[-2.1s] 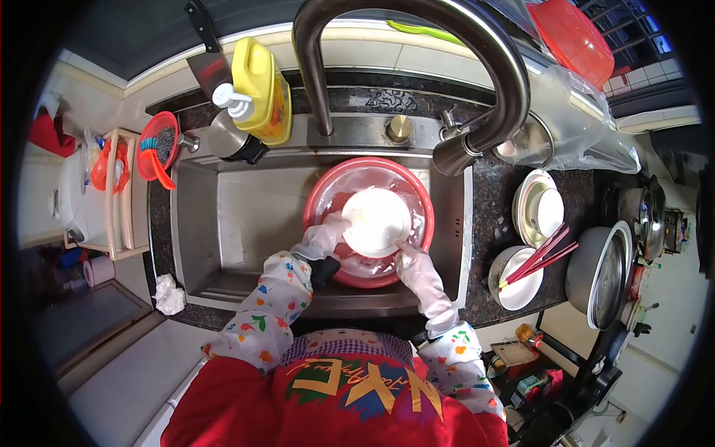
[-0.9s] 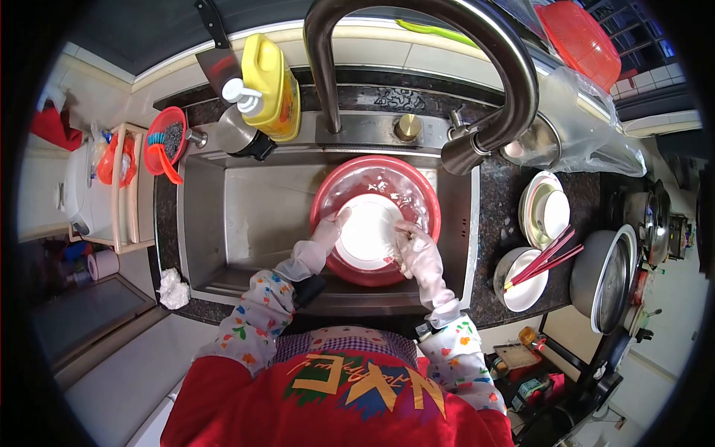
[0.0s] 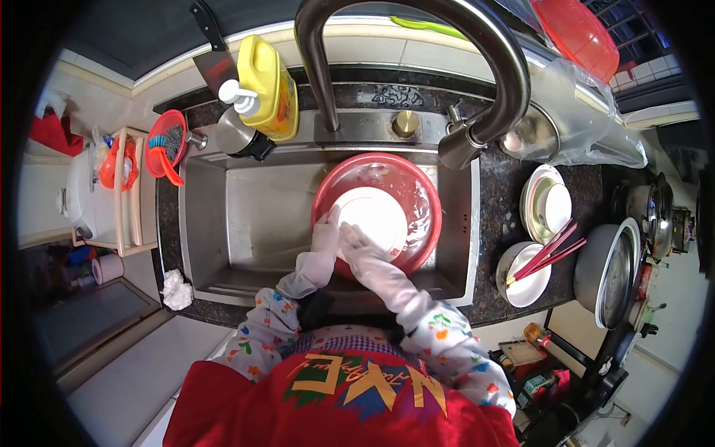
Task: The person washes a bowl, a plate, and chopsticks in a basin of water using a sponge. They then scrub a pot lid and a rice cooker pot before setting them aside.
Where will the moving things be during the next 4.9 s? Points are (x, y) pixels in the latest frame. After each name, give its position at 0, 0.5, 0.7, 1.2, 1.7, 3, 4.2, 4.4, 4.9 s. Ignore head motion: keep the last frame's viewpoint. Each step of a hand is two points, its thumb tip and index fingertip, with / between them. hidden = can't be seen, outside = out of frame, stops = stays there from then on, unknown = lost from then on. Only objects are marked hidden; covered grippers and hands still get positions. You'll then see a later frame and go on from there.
white plate with red trim: (370, 225) (374, 226) (362, 224) (373, 246) (362, 237) (367, 217) (375, 225) (378, 230) (375, 236)
beige dishcloth: (349, 242) (367, 233) (374, 229) (372, 204) (384, 236) (375, 243) (366, 238) (368, 234) (373, 224)
left hand: (337, 208)/(340, 213) (337, 206)/(343, 208) (336, 206)/(338, 208) (362, 219)/(368, 215) (340, 217)/(339, 212) (340, 204)/(340, 203) (349, 207)/(348, 204) stops
right hand: (348, 232)/(347, 213) (360, 228)/(354, 207) (371, 234)/(374, 214) (363, 213)/(364, 195) (392, 235)/(391, 226) (393, 249)/(393, 238) (365, 240)/(369, 219) (353, 236)/(355, 210) (370, 218)/(374, 194)

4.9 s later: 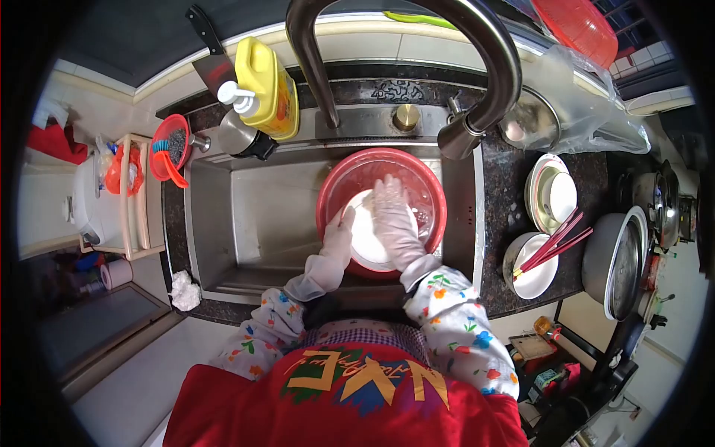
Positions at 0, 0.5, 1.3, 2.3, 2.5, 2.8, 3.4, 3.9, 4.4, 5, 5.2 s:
white plate with red trim: (380, 230) (373, 233) (362, 218) (367, 207) (373, 211) (375, 239) (385, 218) (381, 224) (375, 228) (369, 236) (375, 224)
beige dishcloth: (378, 219) (383, 208) (384, 224) (380, 232) (388, 236) (397, 213) (364, 229) (362, 218) (384, 203) (388, 248) (410, 207)
left hand: (350, 207)/(351, 204) (350, 212)/(350, 205) (343, 201)/(344, 190) (343, 193)/(342, 188) (348, 206)/(347, 202) (375, 213)/(381, 208) (357, 196)/(362, 200) (349, 203)/(353, 205) (348, 205)/(349, 206) (341, 219)/(355, 214) (351, 218)/(351, 194)
right hand: (375, 213)/(377, 188) (386, 204)/(387, 188) (390, 223)/(390, 217) (388, 229)/(381, 231) (394, 234)/(390, 237) (404, 217)/(398, 204) (367, 239)/(364, 223) (353, 232)/(356, 211) (373, 220)/(375, 203) (384, 264)/(378, 252) (392, 234)/(393, 212)

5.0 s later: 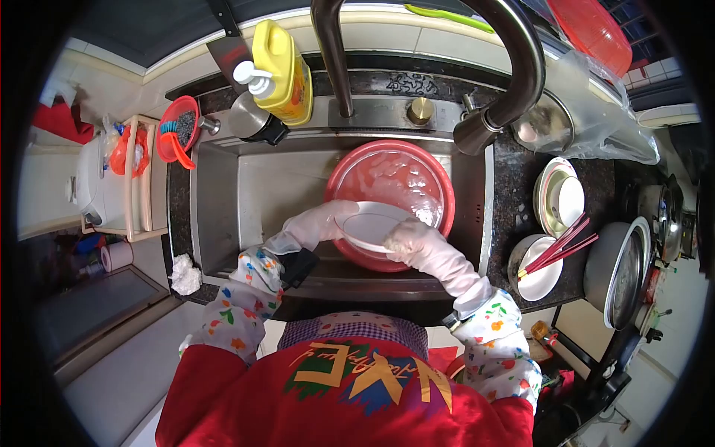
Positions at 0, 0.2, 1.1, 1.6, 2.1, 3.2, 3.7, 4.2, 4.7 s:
white plate with red trim: (378, 227) (383, 215) (385, 218) (381, 201) (386, 220) (391, 202) (387, 200) (383, 210) (383, 203)
beige dishcloth: (397, 240) (422, 200) (389, 202) (398, 214) (420, 210) (373, 230) (399, 214) (435, 235) (450, 258)
left hand: (351, 208)/(364, 204) (360, 208)/(362, 184) (385, 227)/(388, 215) (375, 209)/(380, 202) (377, 231)/(383, 212) (376, 207)/(386, 201) (373, 202)/(382, 197) (387, 232)/(391, 232) (378, 231)/(380, 231)
right hand: (392, 256)/(386, 244) (402, 226)/(404, 204) (383, 207)/(384, 192) (381, 214)/(387, 195) (420, 190)/(413, 189) (403, 192)/(394, 184) (378, 214)/(387, 193) (440, 212)/(436, 229) (468, 238)/(455, 235)

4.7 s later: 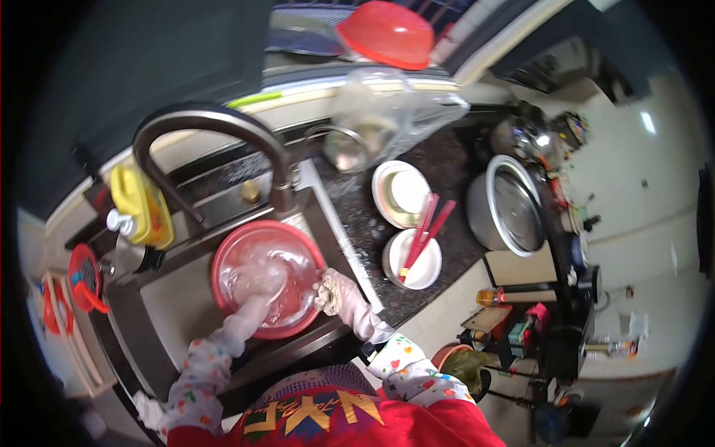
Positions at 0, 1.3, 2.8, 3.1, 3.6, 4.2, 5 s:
white plate with red trim: (258, 279) (383, 258) stops
beige dishcloth: (327, 295) (440, 279) hidden hidden (362, 380) (279, 348) (327, 313)
round metal pot lid: (518, 209) (518, 209) hidden (521, 232) (278, 350) (232, 322) (247, 293)
left hand: (269, 304)/(272, 303) (385, 292)/(387, 281) unknown
right hand: (331, 272)/(321, 275) (444, 259)/(432, 267) unknown

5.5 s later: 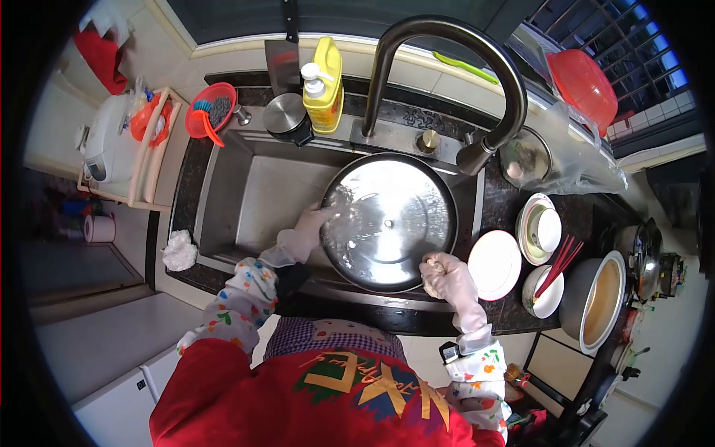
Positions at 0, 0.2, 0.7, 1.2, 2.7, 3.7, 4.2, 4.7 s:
beige dishcloth: (431, 276) (413, 266) (416, 220) (331, 233) (404, 253) (389, 247) (386, 255) (376, 256)
round metal pot lid: (389, 223) (372, 210) (370, 217) (380, 221) (376, 203) (387, 198) (399, 206) (391, 195)
left hand: (335, 211)/(339, 205) (315, 196)/(318, 189) (320, 199)/(322, 190) (329, 201)/(330, 197) (327, 191)/(326, 177) (330, 240)/(328, 226) (345, 249)/(348, 231) (334, 242)/(334, 220)
right hand: (426, 265)/(424, 264) (407, 255)/(407, 255) (419, 207)/(422, 200) (337, 242)/(335, 230) (405, 241)/(405, 239) (397, 235)/(391, 237) (387, 242)/(381, 246) (374, 242)/(376, 248)

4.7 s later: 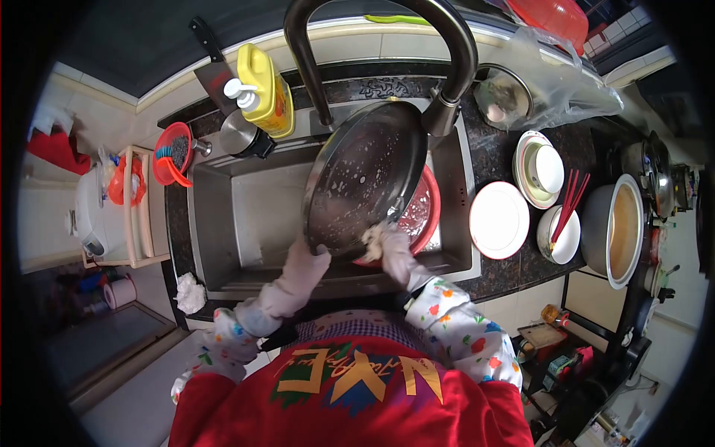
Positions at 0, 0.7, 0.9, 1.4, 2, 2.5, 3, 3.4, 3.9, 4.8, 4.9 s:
beige dishcloth: (374, 241) (413, 189) (416, 167) (408, 144) (352, 199) (365, 165) (349, 171) (331, 239) (401, 214) (440, 204) (446, 210)
round metal pot lid: (364, 180) (359, 198) (352, 203) (354, 214) (361, 201) (365, 212) (364, 213) (364, 199) (354, 190) (373, 196) (379, 202)
left hand: (320, 246)/(314, 224) (293, 239)/(288, 204) (286, 240)/(285, 204) (303, 228)/(304, 193) (295, 202)/(300, 177) (297, 214)/(303, 187) (298, 215)/(298, 188) (299, 205)/(299, 183) (291, 200)/(290, 177) (329, 210)/(336, 177) (331, 212)/(345, 181)
right hand: (369, 228)/(372, 233) (410, 177)/(411, 171) (413, 159)/(414, 152) (384, 157)/(373, 145) (352, 208)/(346, 184) (372, 169)/(356, 149) (361, 174)/(345, 150) (339, 243)/(324, 224) (401, 212)/(392, 201) (447, 201)/(445, 194) (453, 204)/(451, 197)

